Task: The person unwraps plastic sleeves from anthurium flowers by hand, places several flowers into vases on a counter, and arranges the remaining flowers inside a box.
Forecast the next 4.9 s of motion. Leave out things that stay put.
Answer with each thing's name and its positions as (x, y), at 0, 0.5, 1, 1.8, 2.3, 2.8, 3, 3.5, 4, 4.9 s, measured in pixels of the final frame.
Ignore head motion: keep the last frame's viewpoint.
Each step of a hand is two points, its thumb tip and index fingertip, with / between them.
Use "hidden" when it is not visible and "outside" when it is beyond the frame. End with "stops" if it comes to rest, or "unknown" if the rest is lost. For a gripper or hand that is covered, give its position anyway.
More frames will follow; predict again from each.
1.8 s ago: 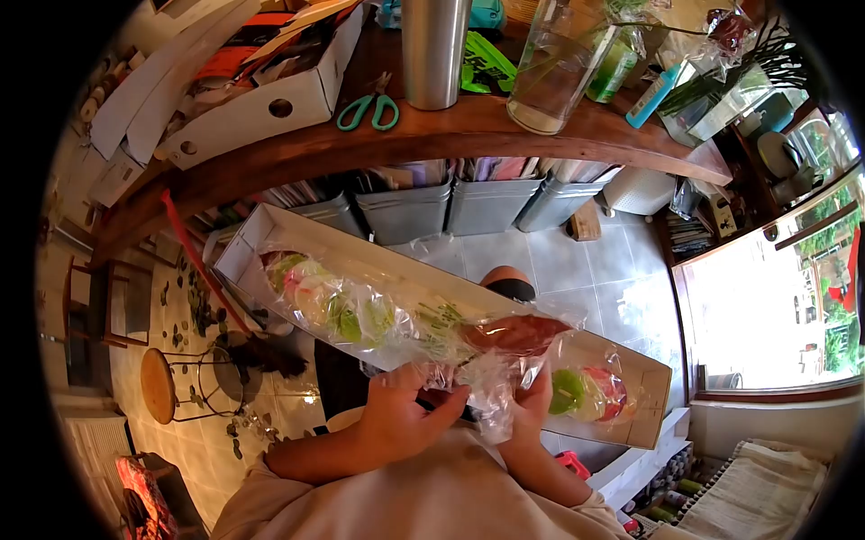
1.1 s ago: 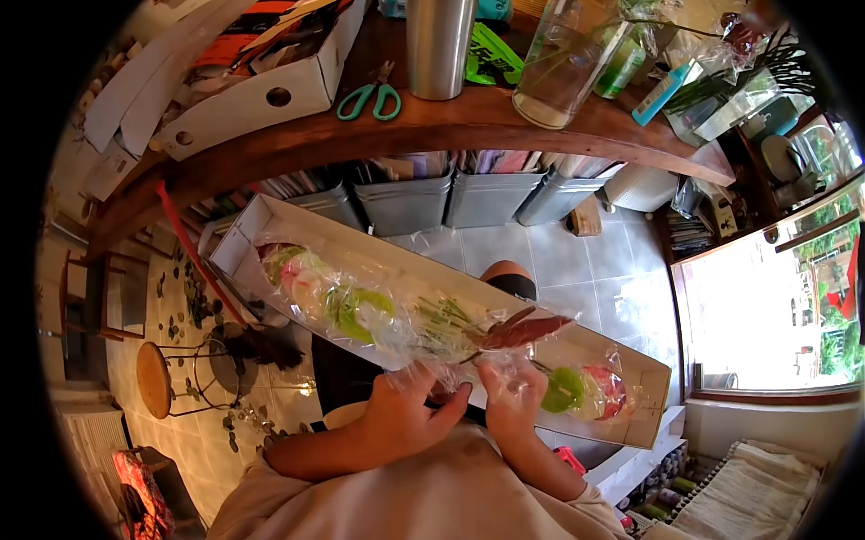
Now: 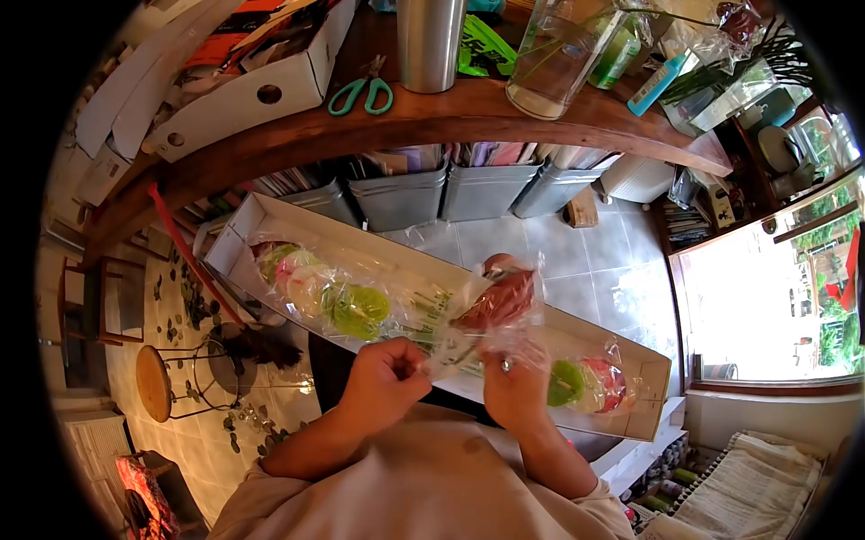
dark red anthurium in plastic sleeve: (497, 302) (556, 286) (530, 287) (431, 263) (392, 284) (339, 243) (329, 239) (339, 240) (255, 207) (261, 224)
left hand: (424, 374)/(419, 371) (378, 351)/(389, 356) (470, 376)/(466, 345) (423, 361)/(429, 334) (395, 321)/(388, 319) (337, 291)/(339, 292) (322, 289)/(329, 293) (363, 350)/(388, 313) (296, 294)/(299, 301) (314, 332)/(311, 326)
right hand: (486, 348)/(488, 346) (548, 336)/(534, 330) (494, 371)/(489, 357) (480, 368)/(475, 345) (440, 374)/(447, 370) (463, 375)/(469, 372) (465, 381)/(474, 378) (467, 391)/(477, 392) (537, 356)/(542, 350) (552, 353)/(551, 306)

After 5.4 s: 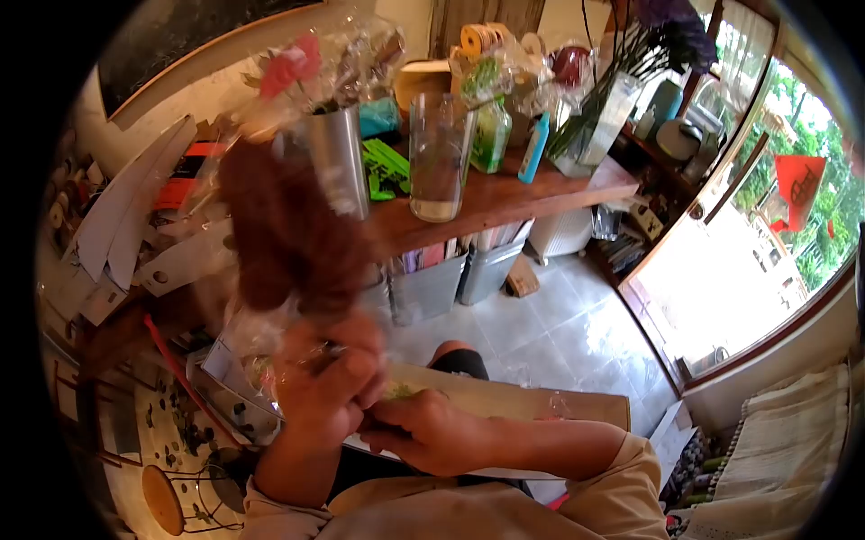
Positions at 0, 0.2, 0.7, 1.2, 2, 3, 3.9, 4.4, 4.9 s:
dark red anthurium in plastic sleeve: (295, 229) outside outside (468, 57) (463, 95) (537, 74) (489, 64) (439, 60) hidden
clear glass vase: (439, 158) (439, 158) (439, 158) (439, 158) (438, 162) (461, 163) stops
long cardboard flower box: (426, 405) (426, 405) (379, 412) (385, 408) (385, 410) (388, 404) (391, 402) (397, 410) (411, 409)
left hand: (367, 363)/(357, 321) (392, 383)/(357, 265) (367, 454)/(359, 408) (377, 463)/(372, 422) (378, 463)/(378, 428) (380, 448)/(377, 415) (373, 447)/(371, 417) (387, 454)/(386, 432) (359, 429)/(356, 415)
right hand: (371, 444)/(369, 431) (403, 263)/(405, 271) (460, 27)/(471, 33) (437, 120)/(452, 112) (408, 175)/(476, 151) (503, 94)/(509, 97) (516, 114)/(521, 116) (444, 97)/(450, 98) (478, 400)/(474, 384)

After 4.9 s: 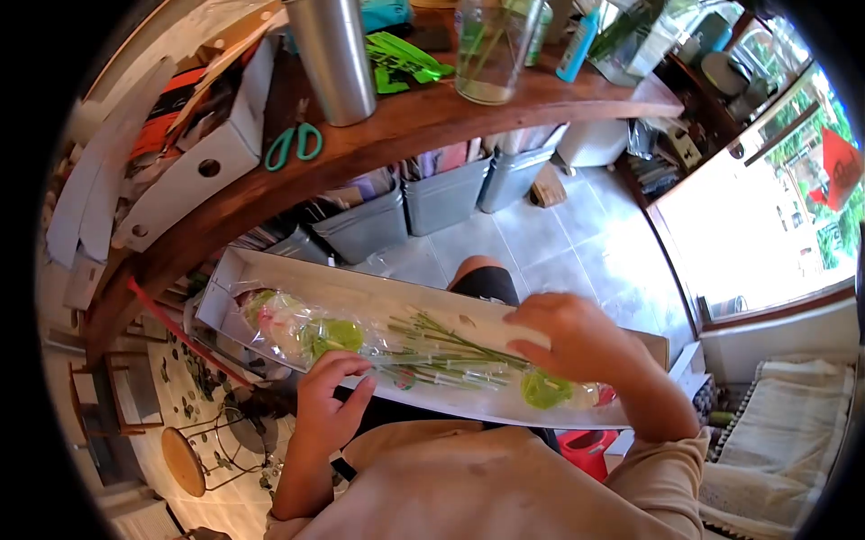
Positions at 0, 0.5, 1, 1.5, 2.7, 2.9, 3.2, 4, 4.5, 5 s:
green anthurium in plastic sleeve: (545, 387) (545, 387) (545, 387) (545, 387) (545, 387) (546, 369) (550, 367) (544, 357) (537, 347) (539, 330)
long cardboard flower box: (432, 344) (469, 342) stops
strip of clear tape: hidden hidden hidden hidden hidden (519, 333) (518, 325) (494, 289) (484, 278) (471, 268)
left hand: (371, 383)/(366, 365) (451, 379)/(457, 362) (474, 355)/(477, 331) (477, 356)/(472, 329) (517, 338)/(513, 336) (518, 338)/(511, 337) (515, 342)/(506, 342) (493, 318)/(489, 312) (482, 303)/(480, 285) (479, 316)/(472, 279)
right hand: (520, 346)/(515, 325) (521, 368)/(516, 361) (519, 356)/(494, 343) (523, 347)/(515, 341) (538, 361)/(543, 350) (539, 354)/(543, 344) (544, 350)/(546, 343) (541, 321)/(526, 304) (537, 346)/(519, 319) (550, 315)/(541, 295)

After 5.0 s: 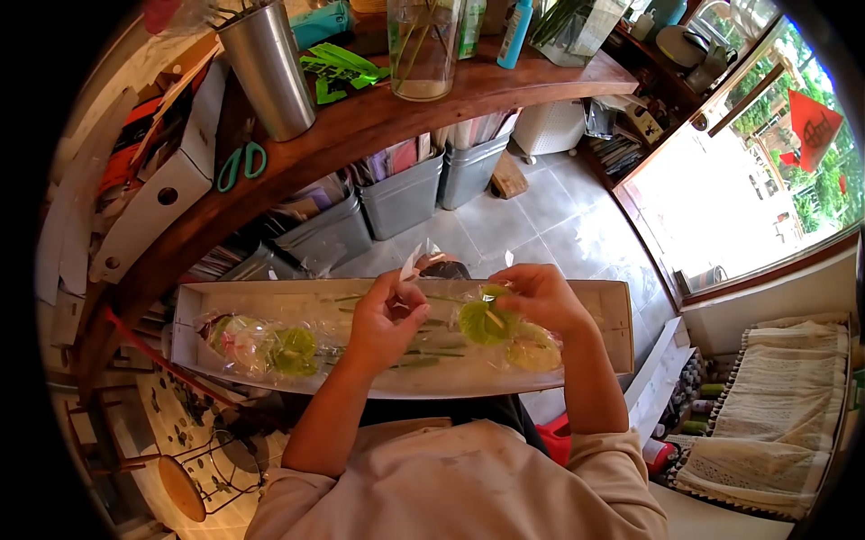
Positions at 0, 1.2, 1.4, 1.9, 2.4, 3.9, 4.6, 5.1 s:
green anthurium in plastic sleeve: (487, 320) (318, 294) (371, 338) (429, 358) (300, 351) (340, 123) (397, 63) (357, 87)
strip of clear tape: (412, 265) (330, 245) (341, 243) (358, 258) (341, 265) hidden hidden hidden
left hand: (425, 311)/(415, 276) (317, 286)/(331, 255) (378, 298)/(354, 252) (411, 305)/(371, 264) (323, 316)/(336, 282) (440, 321)/(338, 216) (432, 298)/(417, 287) (366, 254)/(372, 219)
right hand: (499, 304)/(489, 284) (478, 299)/(470, 275) (453, 321)/(437, 287) (441, 350)/(419, 287) (436, 363)/(425, 332) (447, 235)/(456, 174) (492, 253)/(475, 179) (479, 248)/(525, 166)

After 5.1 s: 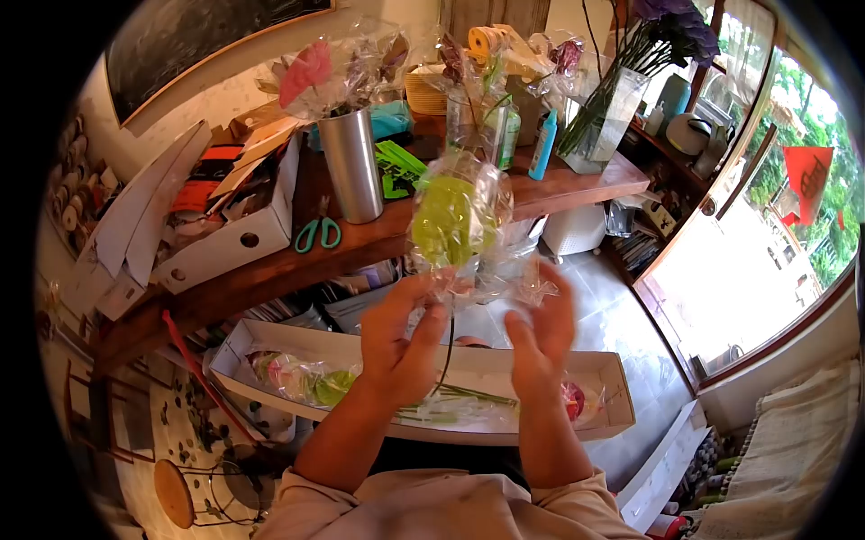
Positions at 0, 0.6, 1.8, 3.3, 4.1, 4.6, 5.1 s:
green anthurium in plastic sleeve: (450, 220) (480, 249) (501, 283) (517, 309) (501, 290) (534, 295) (526, 308)
left hand: (440, 308)/(447, 289) (461, 321)/(467, 314) (452, 361)/(478, 345) (480, 400)/(517, 384) (479, 389)/(513, 354) (487, 387)/(512, 373) (480, 390)/(499, 387)
right hand: (504, 315)/(534, 266) (527, 295)/(537, 295) (499, 339)/(499, 322) (528, 330)/(536, 309) (514, 375)/(529, 333) (562, 316)/(552, 320) (518, 350)/(531, 323)

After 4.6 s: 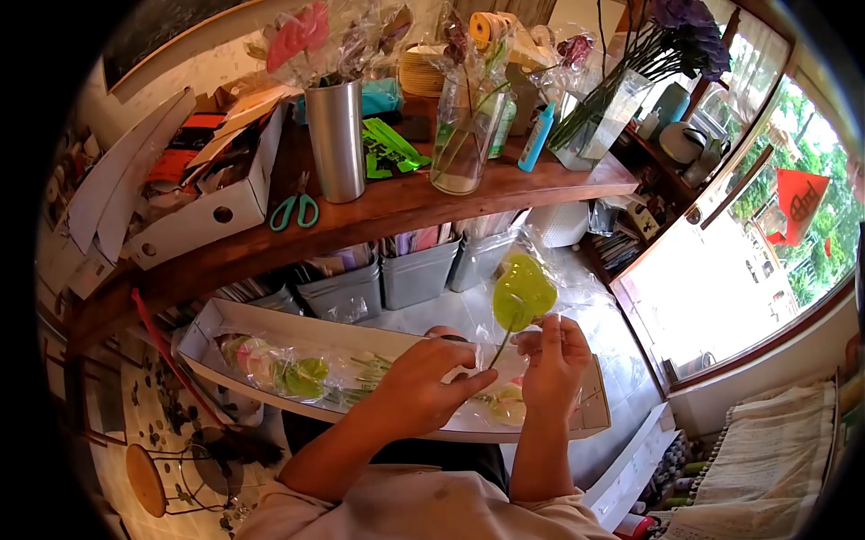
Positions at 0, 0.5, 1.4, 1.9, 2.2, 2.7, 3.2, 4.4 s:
green anthurium in plastic sleeve: (523, 293) (515, 306) (532, 298) (538, 292) (543, 295) (526, 290) (518, 300) (504, 324)
left hand: (469, 388)/(498, 375) (461, 390)/(482, 389) (462, 422)/(480, 408) (453, 418)/(466, 402) (445, 387)/(439, 375) (442, 356)/(440, 359) (444, 361)/(438, 372) (473, 384)/(468, 370)
right hand: (550, 317)/(539, 321) (504, 351)/(518, 322) (504, 339)/(505, 335) (519, 332)/(518, 331) (514, 339)/(517, 331) (480, 380)/(483, 362) (483, 365)/(480, 380) (464, 383)/(468, 401)

